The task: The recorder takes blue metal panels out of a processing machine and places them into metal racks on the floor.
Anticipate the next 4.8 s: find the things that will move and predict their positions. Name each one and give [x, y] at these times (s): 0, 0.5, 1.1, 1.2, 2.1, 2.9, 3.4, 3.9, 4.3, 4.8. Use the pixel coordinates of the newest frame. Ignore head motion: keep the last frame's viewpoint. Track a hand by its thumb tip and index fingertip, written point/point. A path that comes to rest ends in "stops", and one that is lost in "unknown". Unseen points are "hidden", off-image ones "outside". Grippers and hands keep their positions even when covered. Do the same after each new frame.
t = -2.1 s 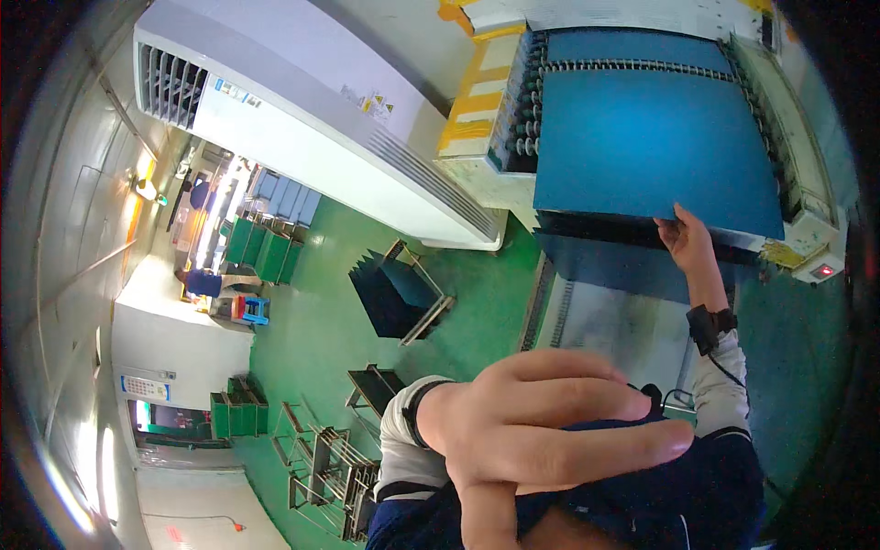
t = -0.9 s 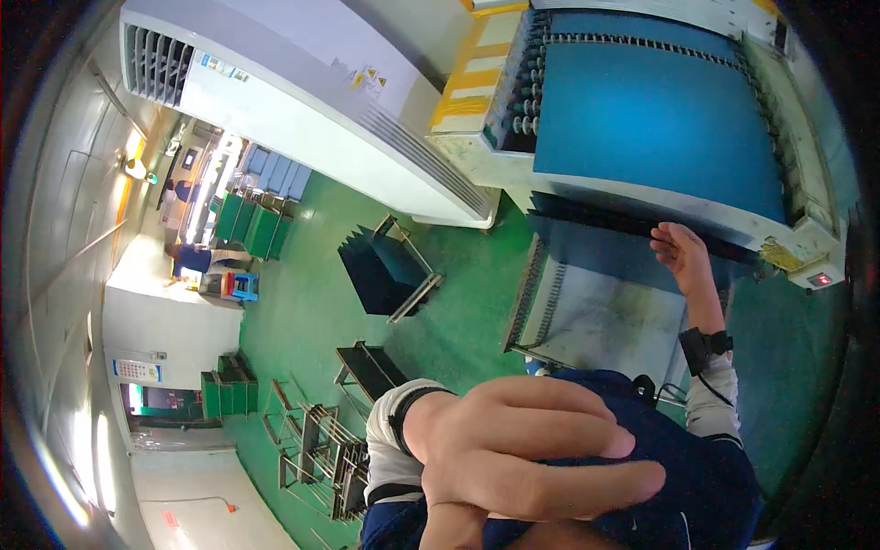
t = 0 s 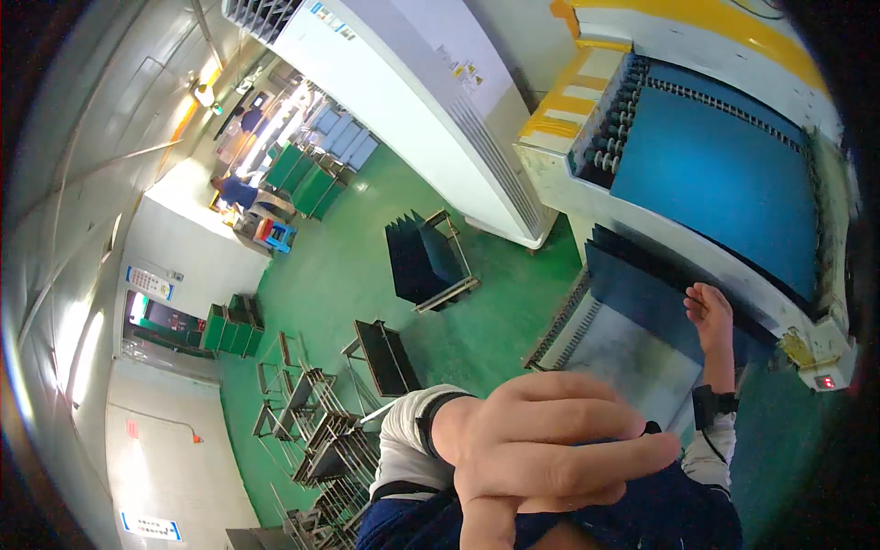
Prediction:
left hand: [628, 488]/outside [574, 520]/outside [399, 338]/[392, 334] [386, 285]/[378, 280] [379, 475]/[322, 460] [456, 406]/[322, 372] [436, 426]/[347, 422] [400, 446]/[319, 468] [393, 450]/[294, 470] [362, 467]/[333, 464]
right hand: [707, 285]/[697, 285] [690, 296]/[692, 289] [689, 303]/[691, 295] stops

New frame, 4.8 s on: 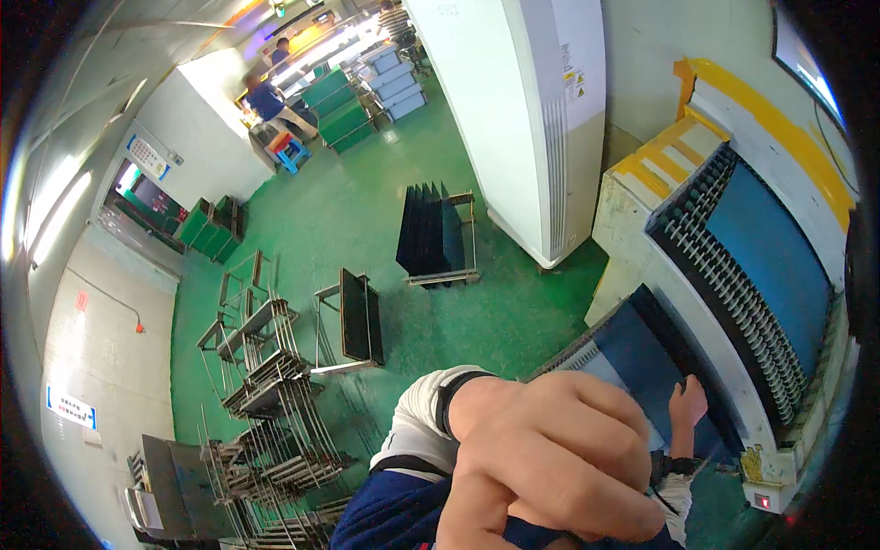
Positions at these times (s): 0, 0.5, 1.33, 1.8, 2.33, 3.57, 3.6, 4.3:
left hand: outside [476, 543]/[526, 543] [522, 283]/[532, 280] [546, 306]/[571, 322] outside outside outside [383, 511]/[409, 549]
right hand: [679, 386]/[689, 382] [679, 387]/[690, 379] [678, 386]/[687, 383] [678, 385]/[688, 380] [679, 386]/[690, 380] [680, 381]/[690, 376] [680, 381]/[690, 375] outside/[355, 537]

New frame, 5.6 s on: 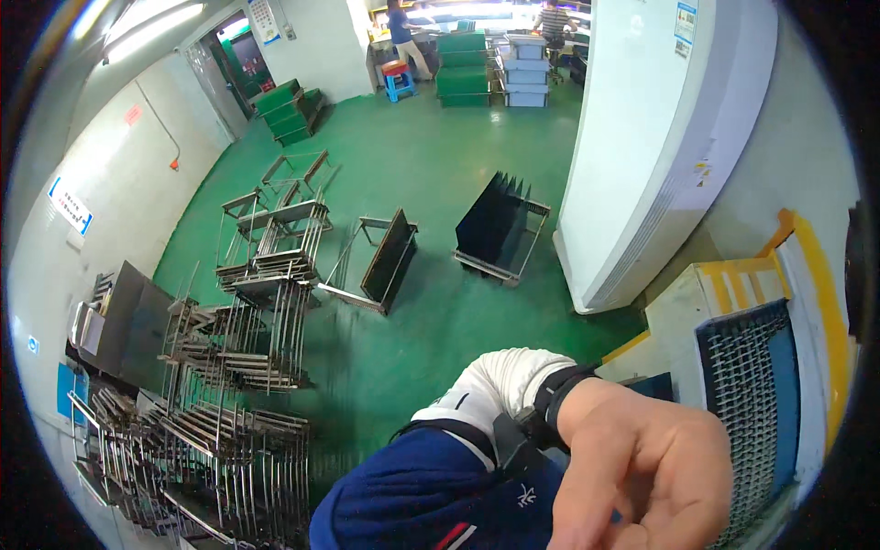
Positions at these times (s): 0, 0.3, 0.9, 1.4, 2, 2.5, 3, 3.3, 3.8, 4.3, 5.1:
blue metal panel: hidden hidden [667, 453] [667, 453] [667, 453] [667, 453] [667, 453] [667, 453] [721, 445] [765, 458] [762, 440]
left hand: outside [549, 543]/outside [626, 361]/[645, 358] [646, 318]/[654, 316] [682, 336]/[674, 335] outside outside outside outside outside/[709, 544] outside
right hand: outside/[545, 525] outside/[571, 539] [645, 475]/[654, 477] [645, 476]/[657, 474] [644, 476]/[654, 477] [644, 474]/[656, 472] [644, 476]/[657, 473] [644, 478]/[658, 474] [687, 491]/[697, 495] outside/[709, 546] [728, 483]/[724, 481]

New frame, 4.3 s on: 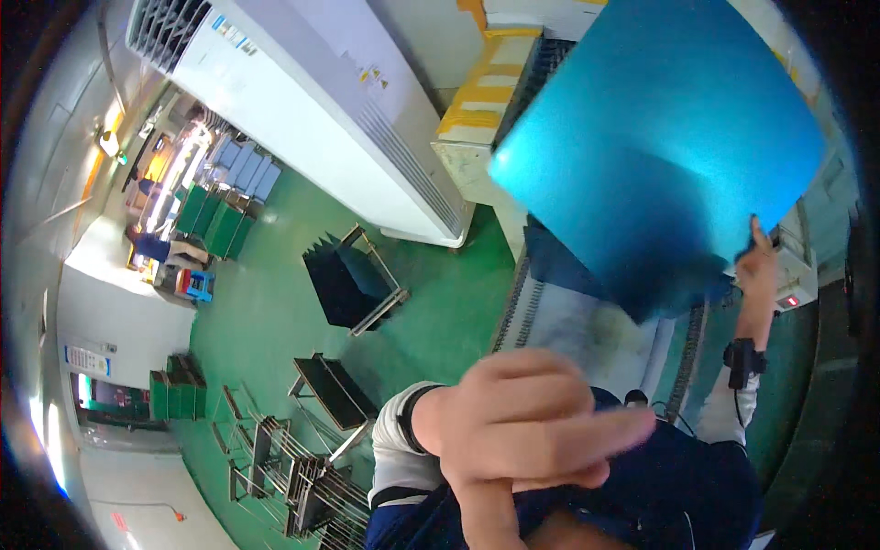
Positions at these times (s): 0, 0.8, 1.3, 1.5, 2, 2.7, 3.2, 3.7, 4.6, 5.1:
blue metal panel: [663, 154] [652, 132] [638, 113] stops
left hand: [594, 467]/[614, 445] [640, 422]/[702, 396] [680, 405]/[694, 541] [693, 403]/[734, 515] [666, 436]/[749, 401] [571, 525]/[622, 520] outside outside outside outside
right hand: [741, 246]/[742, 223] [684, 179]/[679, 182] [670, 209]/[662, 215] [663, 230]/[656, 236] [653, 252]/[652, 251] [646, 260]/[646, 253] stops

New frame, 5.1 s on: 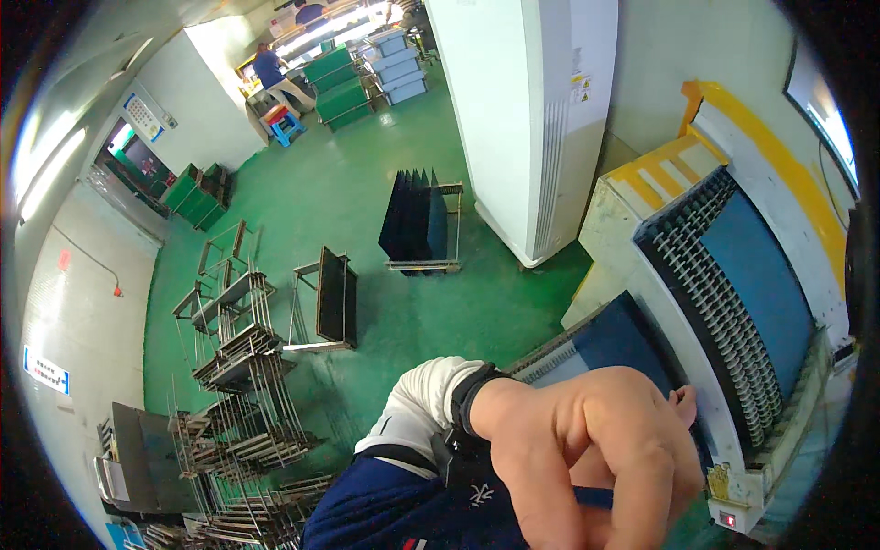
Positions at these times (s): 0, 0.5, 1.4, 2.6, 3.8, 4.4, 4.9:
blue metal panel: [619, 344] [619, 344] [619, 344] [619, 344] [724, 350] [737, 351] [735, 349]
left hand: outside outside outside outside [469, 310]/[466, 313] [437, 358]/[438, 365] [429, 354]/[431, 365]
right hand: [673, 395]/[680, 396] [674, 392]/[681, 392] [663, 386]/[670, 374] [658, 391]/[672, 382] [754, 427]/[760, 425] [729, 428]/[725, 426] [709, 402]/[704, 402]

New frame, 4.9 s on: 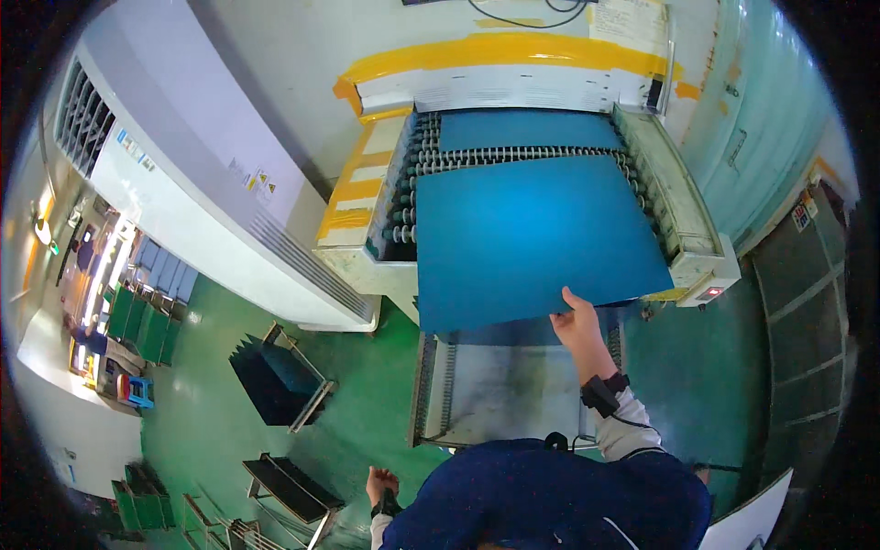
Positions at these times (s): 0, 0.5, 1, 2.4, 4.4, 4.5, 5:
blue metal panel: [533, 236] [534, 215] [534, 212] [509, 195] stops
blue metal panel: hidden [512, 324] [512, 324] [512, 324] [530, 346] stops
left hand: [368, 465]/[377, 471] [377, 462]/[380, 468] [370, 467]/[377, 475] [389, 483]/[388, 482] outside outside outside
right hand: [568, 284]/[565, 287] [553, 265]/[540, 285] [551, 260]/[534, 283] [529, 310]/[531, 303] [586, 413]/[580, 404] [585, 414]/[578, 405] [584, 412]/[579, 411]

